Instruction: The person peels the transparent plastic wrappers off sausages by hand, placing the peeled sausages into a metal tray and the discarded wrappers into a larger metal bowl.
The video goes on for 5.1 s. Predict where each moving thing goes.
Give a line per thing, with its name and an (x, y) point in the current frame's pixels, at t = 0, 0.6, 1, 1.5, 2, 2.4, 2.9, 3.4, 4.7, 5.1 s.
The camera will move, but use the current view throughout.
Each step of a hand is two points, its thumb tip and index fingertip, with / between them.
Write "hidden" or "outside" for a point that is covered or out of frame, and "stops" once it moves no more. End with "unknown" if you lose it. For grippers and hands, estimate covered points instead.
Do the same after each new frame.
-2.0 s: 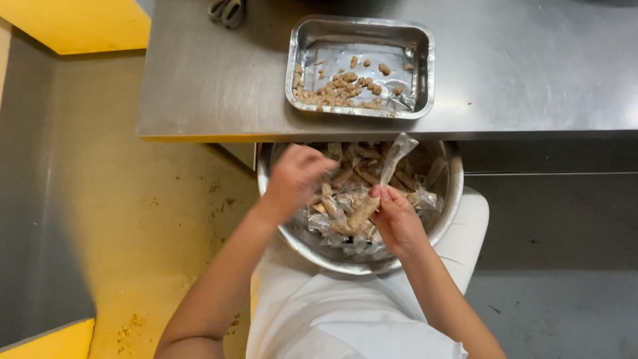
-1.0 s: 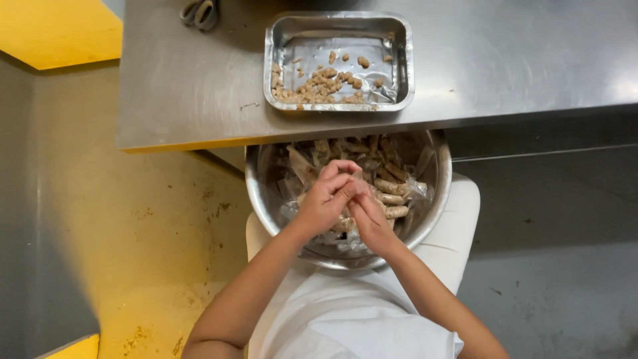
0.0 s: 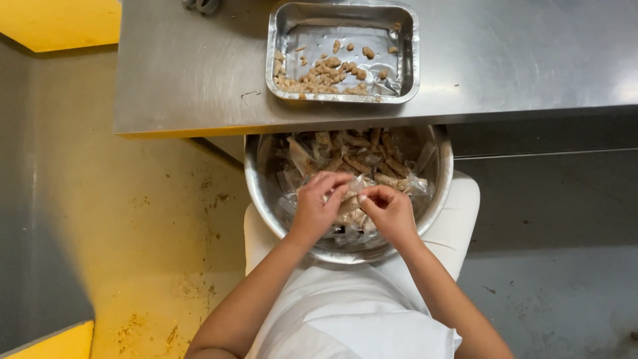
white cloth with orange print: (301, 159) (301, 159) (301, 159) (301, 159) (305, 148) (349, 182) (342, 187) (330, 164) (310, 158) (310, 158)
left hand: (349, 186)/(352, 180) (349, 202)/(346, 199) (349, 208)/(349, 206) (356, 188)/(356, 186) (317, 158)/(318, 151) (348, 210)/(343, 179) (350, 201)/(346, 188) (331, 192)/(318, 154) (343, 153)/(350, 173) (255, 132)/(248, 109)
right hand: (359, 202)/(359, 195) (357, 202)/(359, 195) (352, 210)/(353, 207) (362, 192)/(355, 189) (353, 192)/(346, 194) (353, 195)/(348, 204) (341, 199)/(339, 205) (369, 191)/(362, 191) (364, 200)/(357, 214) (371, 199)/(365, 199)

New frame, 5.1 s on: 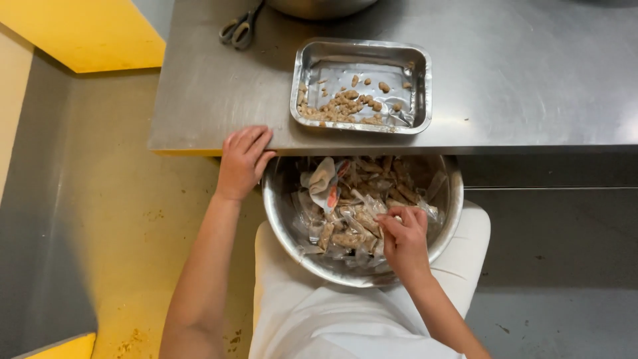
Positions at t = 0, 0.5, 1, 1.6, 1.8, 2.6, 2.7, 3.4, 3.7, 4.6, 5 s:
white cloth with orange print: (323, 183) (323, 183) (323, 183) (323, 183) (323, 183) (323, 183) (323, 183) (323, 183) (323, 183) (358, 204) (321, 180)
sausage in clear plastic wrapper: (370, 221) (381, 213) (378, 219) (379, 221) (376, 214) (370, 229) (368, 227) (375, 234) (376, 232) (352, 235) (377, 215)
left hand: (275, 153)/(272, 132) (380, 207)/(374, 211) (264, 114)/(271, 116) (389, 219)/(395, 225) (370, 211)/(371, 209) (368, 223)/(370, 221) (367, 222)/(367, 221) (374, 227)/(372, 225) (372, 224)/(372, 222) (344, 198)/(348, 200) (373, 230)/(387, 207)
right hand: (381, 222)/(376, 222) (389, 199)/(385, 197) (391, 206)/(385, 206) (387, 201)/(383, 204) (386, 204)/(383, 205) (373, 222)/(371, 220) (373, 221)/(372, 218) (379, 224)/(374, 217) (380, 224)/(377, 216) (356, 224)/(352, 229) (408, 188)/(395, 176)

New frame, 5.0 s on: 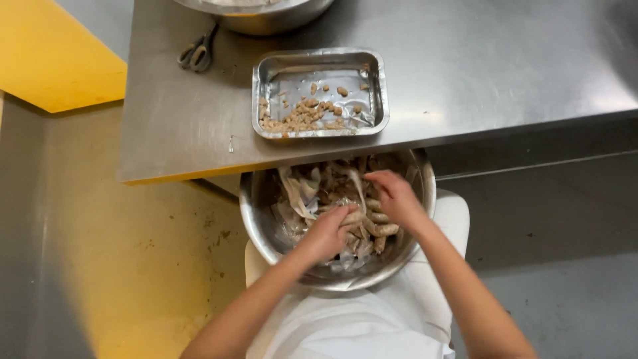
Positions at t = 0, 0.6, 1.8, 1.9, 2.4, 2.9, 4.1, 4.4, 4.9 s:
sausage in clear plastic wrapper: hidden (394, 200) (351, 222) (352, 223) (360, 220) (348, 226) (348, 232) (348, 233) (344, 246)
small thin metal pin: (230, 144) (230, 144) (267, 170) (271, 172) (255, 155) (238, 138) (233, 140) stops
left hand: (347, 233)/(358, 208) (397, 202)/(396, 199) (231, 166)/(238, 162) (257, 173)/(264, 169) (356, 216)/(365, 213) (228, 136)/(231, 136) (342, 224)/(341, 227) (341, 229)/(340, 230) (339, 242)/(341, 237)
right hand: (378, 187)/(364, 177) (411, 188)/(401, 185) (358, 213)/(358, 213) (365, 205)/(359, 206) (365, 202)/(360, 203) (355, 217)/(352, 218) (350, 225)/(349, 223) (350, 225)/(347, 223) (344, 241)/(341, 239)

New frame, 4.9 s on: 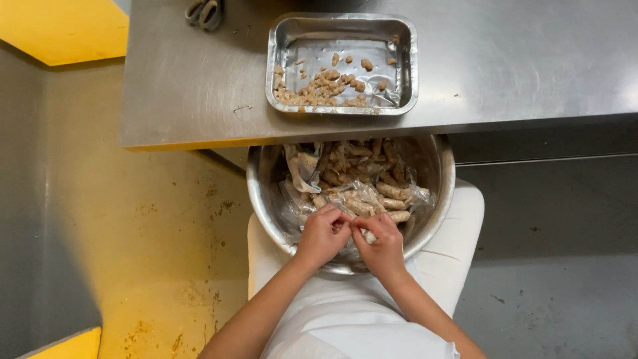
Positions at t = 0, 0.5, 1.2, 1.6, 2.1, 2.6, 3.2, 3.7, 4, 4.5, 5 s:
white cloth with orange print: (304, 168) (308, 167) (337, 196) (321, 184) stops
sausage in clear plastic wrapper: (354, 232) (357, 225) (352, 216) hidden hidden hidden hidden hidden hidden hidden hidden
sausage in clear plastic wrapper: hidden hidden hidden hidden (402, 219) (373, 230) (368, 219) (406, 220) (381, 216) (336, 229) (367, 203)
left hand: (349, 227)/(352, 222) (303, 176)/(307, 166) (315, 185)/(319, 175) (347, 146)/(347, 123) (415, 193)/(424, 194) (359, 149)/(361, 175) (364, 216)/(361, 214) (331, 126)/(332, 94) (382, 203)/(388, 210) (319, 178)/(326, 173) (264, 155)/(275, 152)
right hand: (353, 227)/(351, 225) (356, 204)/(348, 207) (358, 202)/(353, 205) (425, 200)/(425, 195) (406, 202)/(399, 206) (386, 215)/(377, 220) (367, 211)/(368, 221) (437, 209)/(430, 216) (379, 203)/(384, 209) (347, 220)/(347, 217) (390, 188)/(385, 191)

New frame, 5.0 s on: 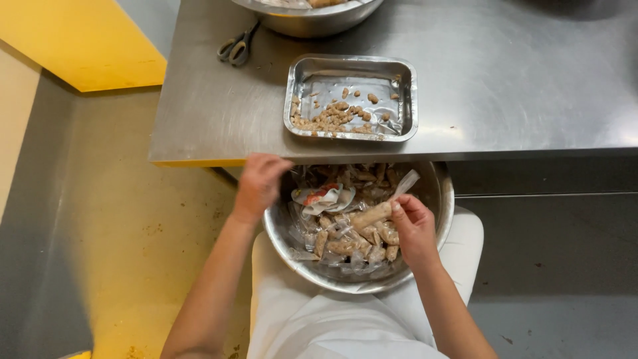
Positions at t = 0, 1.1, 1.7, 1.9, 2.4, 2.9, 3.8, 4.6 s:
white cloth with orange print: (323, 197) (323, 197) (323, 197) (323, 197) (323, 197) (349, 208) (339, 207) (339, 207)
sausage in clear plastic wrapper: (372, 214) (366, 226) (363, 232) (361, 238) (365, 234) (364, 241) hidden hidden
sausage in clear plastic wrapper: hidden hidden hidden hidden hidden hidden (392, 210) (373, 227)
left hand: (279, 167)/(290, 165) (262, 118)/(267, 115) (360, 233)/(358, 231) (356, 233)/(356, 228) (358, 229)/(358, 229) (365, 228)/(363, 219) (354, 92)/(348, 53) (381, 194)/(379, 208)
right hand: (393, 201)/(389, 204) (384, 219)/(382, 218) (367, 229)/(366, 223) (364, 229)/(368, 221) (364, 234)/(354, 230) (362, 224)/(356, 227) (405, 200)/(405, 200) (376, 210)/(361, 211)

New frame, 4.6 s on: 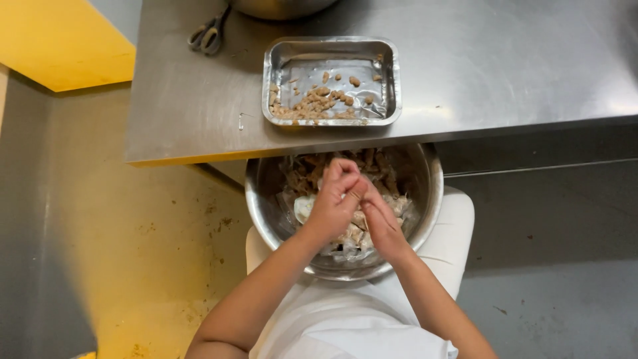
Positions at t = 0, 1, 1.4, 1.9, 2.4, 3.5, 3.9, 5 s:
sausage in clear plastic wrapper: (359, 216) (353, 201) (364, 209) (363, 212) (355, 210) (375, 220) (363, 227) (368, 228)
left hand: (366, 182)/(364, 196) (295, 166)/(306, 161) (360, 200)/(366, 206) (280, 129)/(275, 125) (340, 182)/(345, 191) (374, 228)/(376, 224) (361, 217)/(361, 211) (362, 197)/(362, 192)
right hand: (361, 199)/(346, 201) (373, 179)/(365, 182) (377, 181)/(367, 188) (367, 196)/(358, 206) (352, 210)/(351, 211) (384, 203)/(382, 207) (364, 219)/(363, 215) (367, 210)/(360, 210)

